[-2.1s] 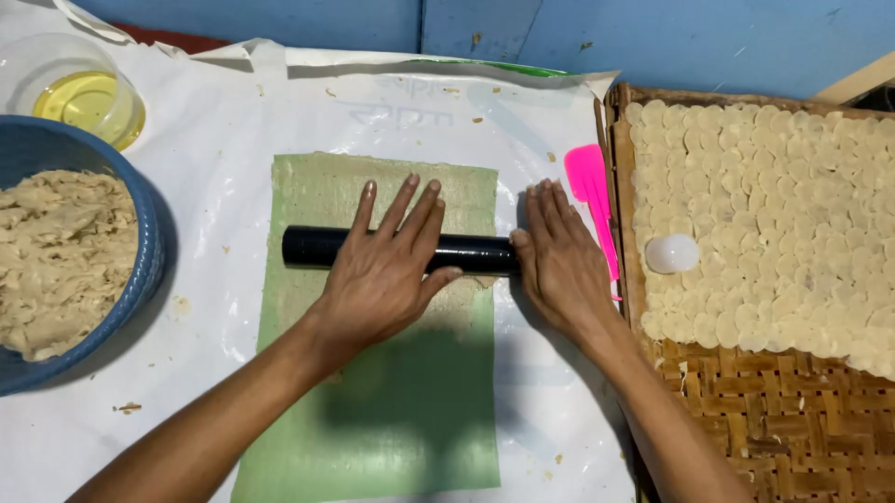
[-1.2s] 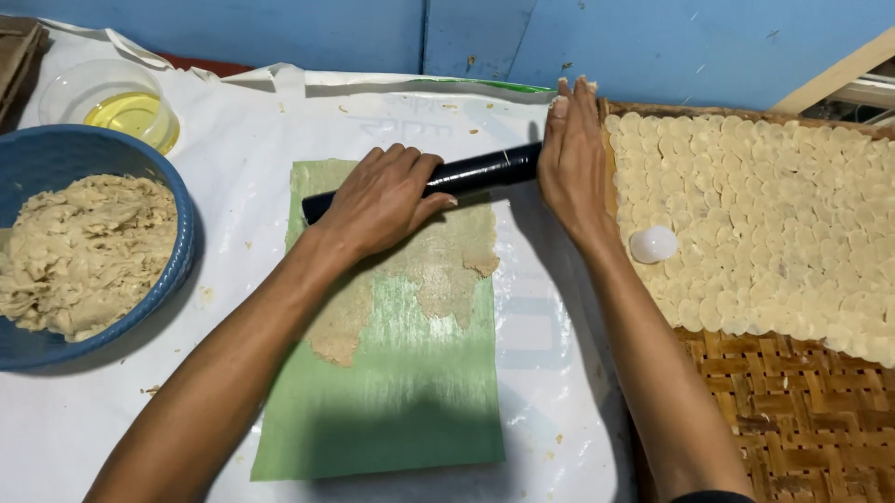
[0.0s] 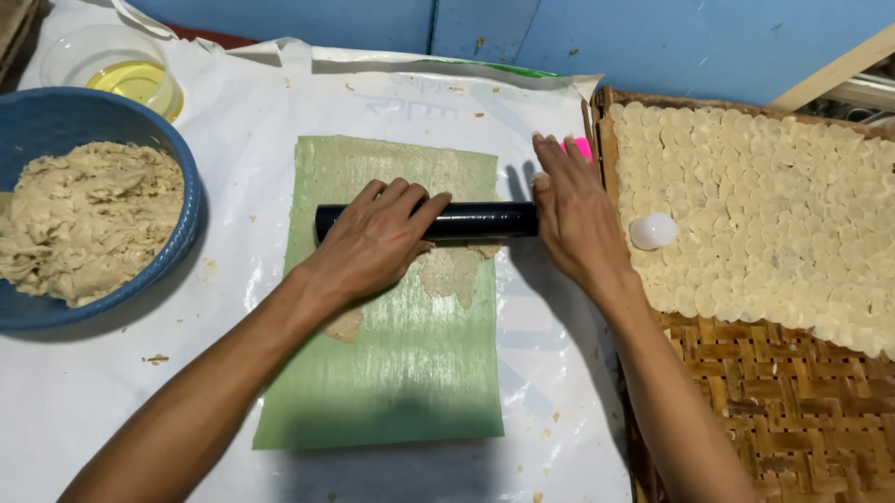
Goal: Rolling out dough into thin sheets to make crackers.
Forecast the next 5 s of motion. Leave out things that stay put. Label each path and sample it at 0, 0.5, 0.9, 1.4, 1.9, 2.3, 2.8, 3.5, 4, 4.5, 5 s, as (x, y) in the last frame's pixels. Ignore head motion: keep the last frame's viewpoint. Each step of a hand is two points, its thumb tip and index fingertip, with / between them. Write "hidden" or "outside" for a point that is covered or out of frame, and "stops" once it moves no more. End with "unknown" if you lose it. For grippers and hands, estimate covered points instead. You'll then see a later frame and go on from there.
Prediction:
black rolling pin: (459, 221) (445, 240) (442, 271) (444, 296) (440, 230) (429, 265) (430, 336) (432, 250) (430, 302) (435, 350) (435, 264)
left hand: (421, 242)/(441, 202) (448, 276)/(427, 199) (424, 348)/(428, 273) (436, 318)/(438, 273) (464, 215)/(446, 174) (459, 302)/(442, 225) (433, 361)/(438, 306) (470, 233)/(446, 188) (460, 366)/(447, 285) (432, 367)/(438, 324) (441, 284)/(430, 243)
right hand: (535, 177)/(534, 141) (510, 234)/(530, 185) (508, 318)/(521, 261) (541, 268)/(530, 242) (512, 205)/(528, 166) (502, 301)/(527, 246) (548, 357)/(549, 318) (497, 209)/(516, 170) (502, 347)/(516, 289) (542, 335)/(530, 302) (447, 194)/(457, 163)

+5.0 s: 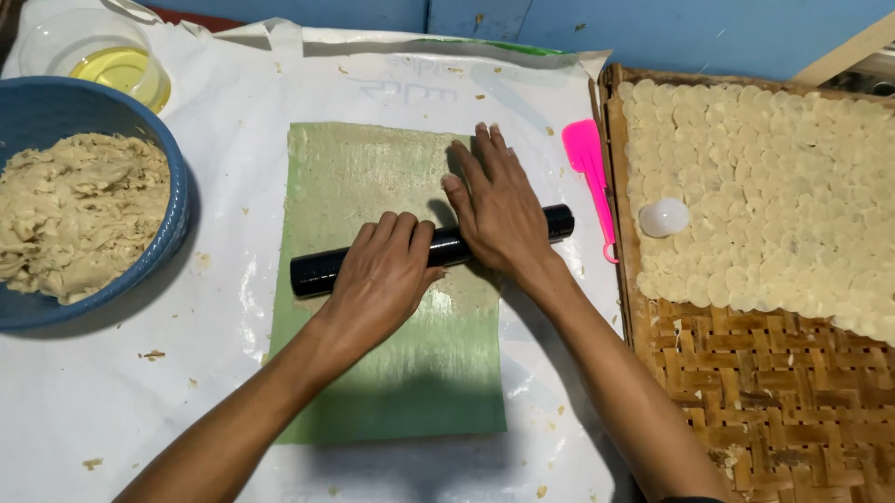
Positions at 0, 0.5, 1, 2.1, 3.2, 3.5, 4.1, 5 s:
black rolling pin: (434, 249) (440, 315) (431, 275) (441, 333) (493, 314) (413, 295) (349, 306) (356, 310)
left hand: (439, 269)/(429, 227) (444, 343)/(431, 280) (426, 292)/(424, 254) (426, 365)/(418, 325) (475, 392)/(463, 323) (420, 424)/(386, 347) (393, 433)/(347, 371) (398, 439)/(353, 373)
right hand: (446, 176)/(457, 145) (477, 341)/(484, 278) (504, 204)/(506, 159) (443, 340)/(450, 261) (542, 307)/(522, 256) (540, 241)/(534, 203) (518, 224)/(513, 183) (511, 269)/(504, 227)

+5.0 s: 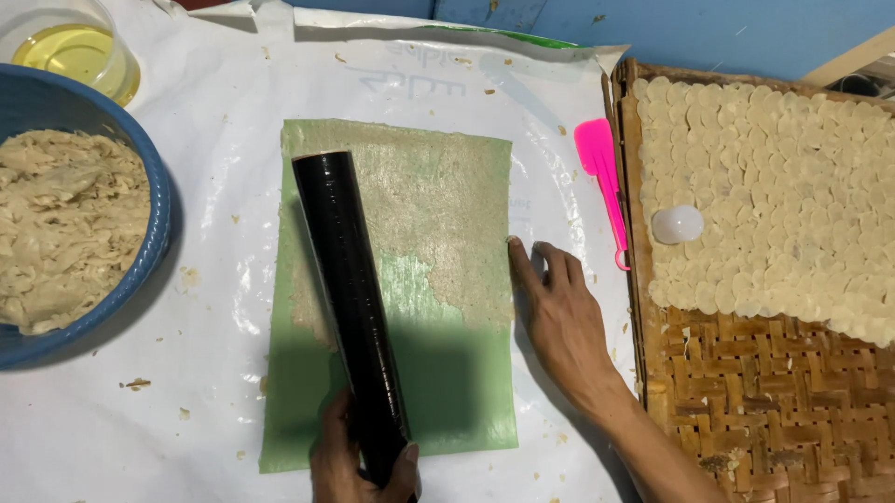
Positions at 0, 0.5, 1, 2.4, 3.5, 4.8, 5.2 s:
black rolling pin: (358, 321) (362, 323) (360, 322) (361, 321) (405, 270) (442, 248) (434, 257)
small scrap of dough: (513, 243) (518, 264) (524, 293) (437, 262) hidden hidden hidden
left hand: (406, 457)/(356, 388) (408, 459)/(356, 389) (407, 456)/(355, 390) (408, 454)/(359, 383) (376, 292)/(387, 249) (443, 265)/(431, 222) (441, 240)/(421, 176)
right hand: (523, 280)/(516, 236) (521, 298)/(522, 257) (550, 327)/(532, 286) (434, 267)/(458, 256) (482, 247)/(490, 209) (503, 218)/(527, 181) (504, 257)/(532, 209)

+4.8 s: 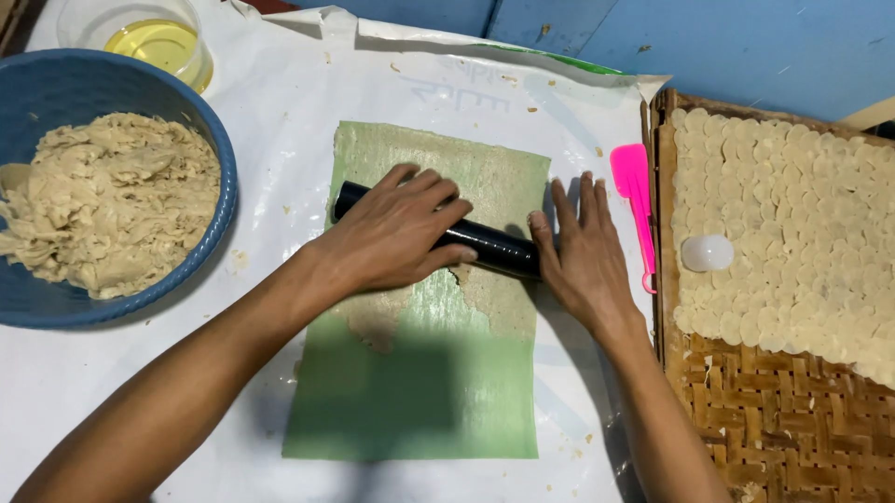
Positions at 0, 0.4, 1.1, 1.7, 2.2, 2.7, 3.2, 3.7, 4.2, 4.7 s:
black rolling pin: (470, 242) (462, 249) (434, 325) (434, 312) (442, 250) (443, 278) (436, 251) (434, 333) (451, 218) (450, 221)
left hand: (470, 256)/(461, 216) (470, 232)/(456, 170) (409, 383)/(415, 326) (418, 321)/(428, 283) (464, 214)/(444, 158) (460, 285)/(434, 217) (461, 209)/(433, 148) (419, 352)/(418, 311) (436, 241)/(434, 199) (453, 219)/(410, 156)
right hand: (531, 216)/(557, 184) (530, 255)/(560, 211) (490, 469)/(493, 425) (505, 350)/(519, 309) (509, 218)/(521, 176) (500, 281)/(524, 226) (503, 209)/(529, 164) (522, 394)/(520, 329) (481, 138)/(499, 105) (472, 175)/(495, 129)

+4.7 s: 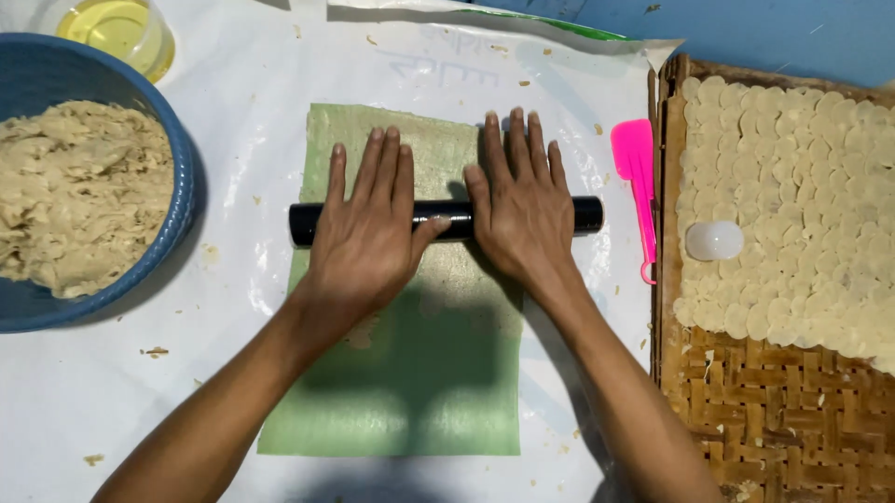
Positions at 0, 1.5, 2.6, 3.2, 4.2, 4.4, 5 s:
black rolling pin: (446, 219) (450, 222) (453, 246) (456, 340) (307, 144) (286, 134) (313, 110)
left hand: (448, 219)/(402, 149) (444, 193)/(400, 137) (451, 215)/(405, 150) (450, 414)/(430, 345) (308, 192)/(314, 187) (292, 185)/(301, 178) (319, 218)/(336, 208)
right hand: (470, 169)/(497, 117) (478, 173)/(492, 121) (503, 202)/(517, 151) (528, 397)/(530, 342) (506, 260)/(518, 231) (342, 254)/(337, 209) (106, 129)/(52, 76)

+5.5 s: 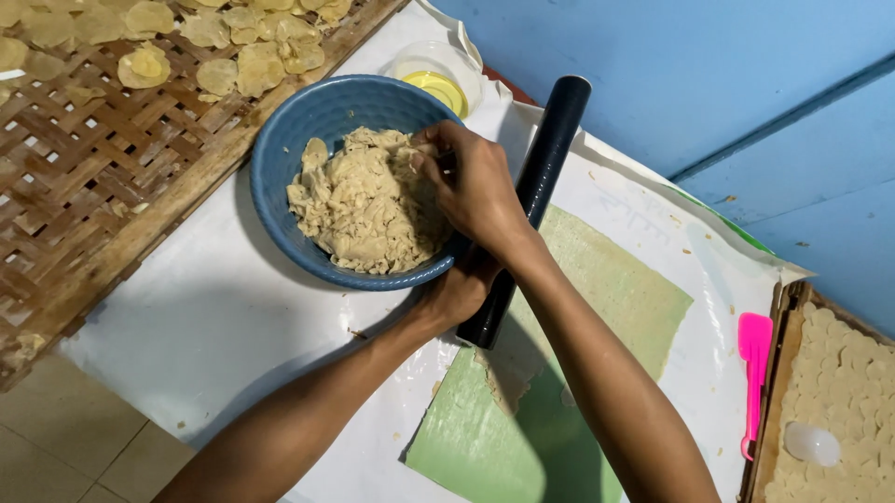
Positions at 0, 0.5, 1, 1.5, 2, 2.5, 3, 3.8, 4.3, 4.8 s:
black rolling pin: (526, 211) (534, 207) (531, 208) (524, 209) (522, 212) (523, 218) (535, 199) (531, 205) (535, 210) (595, 333)
small lump of dough: hidden hidden hidden (467, 229) (483, 237) (545, 274) (598, 304) (578, 351) (562, 365) (576, 364)
left hand: (507, 269)/(512, 264) (498, 267)/(497, 263) (506, 258)/(503, 260) (519, 262)/(511, 268) (513, 261)/(514, 260) (505, 253)/(513, 247) (523, 236)/(518, 229) (512, 242)/(516, 234) (516, 247)/(518, 242) (552, 334)/(578, 294)
right hand: (422, 163)/(421, 146) (436, 188)/(438, 190) (458, 201)/(463, 202) (490, 210)/(455, 215) (498, 223)/(468, 185) (497, 238)/(480, 193) (608, 311)/(613, 294) (572, 362)/(594, 332) (549, 369)/(579, 338) (646, 399)/(667, 378)

